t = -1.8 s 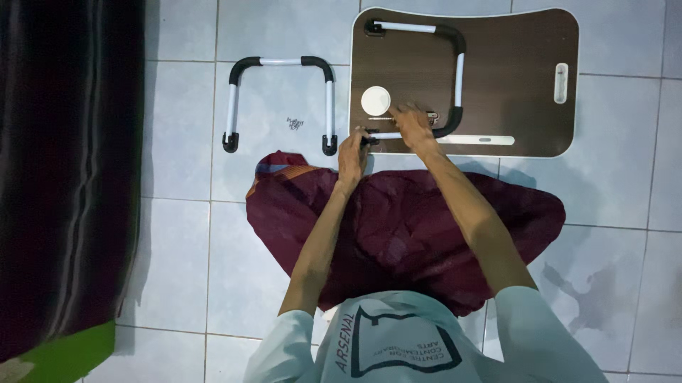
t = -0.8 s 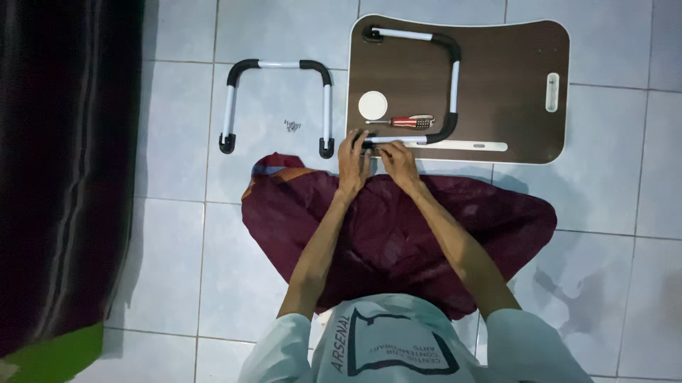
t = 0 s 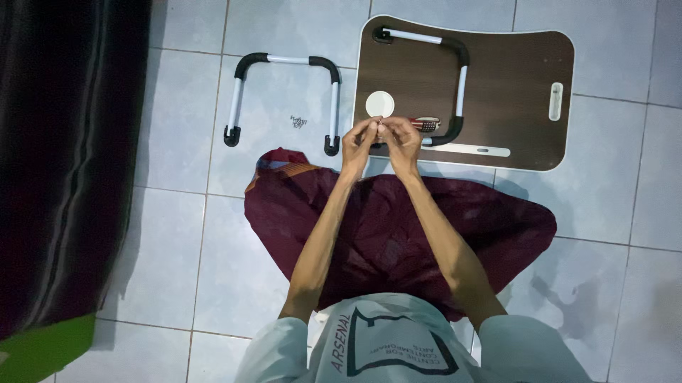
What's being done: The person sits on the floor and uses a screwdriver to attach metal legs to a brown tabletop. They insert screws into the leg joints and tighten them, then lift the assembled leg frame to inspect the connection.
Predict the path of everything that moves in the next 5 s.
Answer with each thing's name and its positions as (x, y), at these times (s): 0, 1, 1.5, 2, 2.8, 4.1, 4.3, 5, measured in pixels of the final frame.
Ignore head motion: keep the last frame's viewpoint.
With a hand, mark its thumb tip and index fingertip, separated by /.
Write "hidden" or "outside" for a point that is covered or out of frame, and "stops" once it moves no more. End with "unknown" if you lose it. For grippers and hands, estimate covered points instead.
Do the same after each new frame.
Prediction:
U-shaped white metal leg with black joints: (461, 90) (461, 90) (461, 90) (461, 90) (461, 90) (474, 76) (454, 49) (335, 15)
left hand: (375, 127)/(380, 120) (313, 125)/(312, 119) (293, 139)/(287, 126) (301, 140)/(291, 124) (364, 146)/(361, 125) (381, 154)/(384, 143) (383, 152)/(380, 140) (354, 152)/(344, 134)
right hand: (381, 128)/(382, 122) (317, 125)/(319, 119) (293, 130)/(294, 127) (296, 125)/(296, 124) (367, 132)/(365, 119) (428, 141)/(442, 149) (424, 125)/(429, 121) (367, 100)/(367, 91)

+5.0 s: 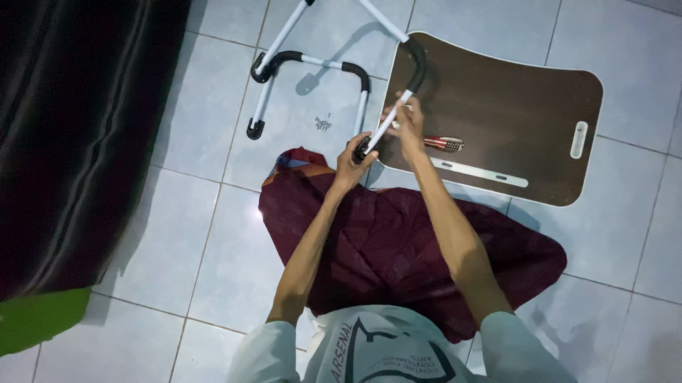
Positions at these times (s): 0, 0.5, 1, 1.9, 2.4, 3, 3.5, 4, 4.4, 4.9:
U-shaped white metal leg with black joints: (378, 16) (340, 16) (323, 46) (326, 41) (413, 31) (469, 72) (473, 62) (432, 62) (426, 76) (394, 110)
U-shaped white metal leg with black joints: (322, 62) (322, 62) (322, 62) (323, 54) (406, 44) (465, 85) (468, 84) (485, 92) stops
left hand: (376, 154)/(369, 135) (363, 143)/(349, 122) (285, 118)/(272, 98) (263, 107)/(250, 98) (338, 117)/(324, 104) (393, 147)/(380, 121) (398, 141)/(380, 108) (411, 129)/(437, 110) (442, 145)/(455, 130) (463, 166)/(464, 154)
right hand: (398, 104)/(398, 96) (359, 122)/(363, 107) (361, 126)/(360, 121) (356, 129)/(374, 101) (445, 121)/(461, 106) (488, 152)/(498, 139) (490, 145)/(506, 127) (445, 155)/(447, 140) (482, 166)/(474, 147) (479, 173)/(508, 155)

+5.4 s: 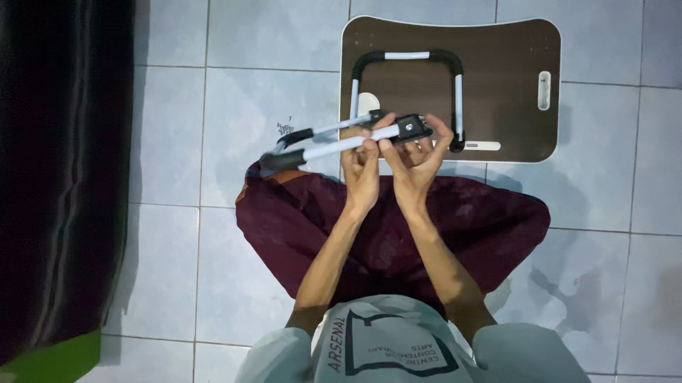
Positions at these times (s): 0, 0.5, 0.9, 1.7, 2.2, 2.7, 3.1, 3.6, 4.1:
U-shaped white metal leg with black joints: (279, 149) (266, 154) (255, 144) (277, 38) (282, 43) (236, 55) (210, 133) (214, 84) (231, 49)
left hand: (368, 146)/(370, 139) (362, 153)/(359, 150) (356, 153)/(359, 152) (342, 143)/(343, 133) (347, 152)/(345, 137) (349, 141)/(343, 121) (345, 140)/(336, 128) (340, 142)/(332, 131) (341, 142)/(339, 139)
right hand: (385, 145)/(428, 118) (383, 149)/(416, 108) (401, 162)/(397, 112) (383, 179)/(396, 138) (373, 175)/(388, 145) (378, 175)/(408, 134) (383, 164)/(410, 126) (381, 166)/(395, 126) (394, 174)/(386, 136)

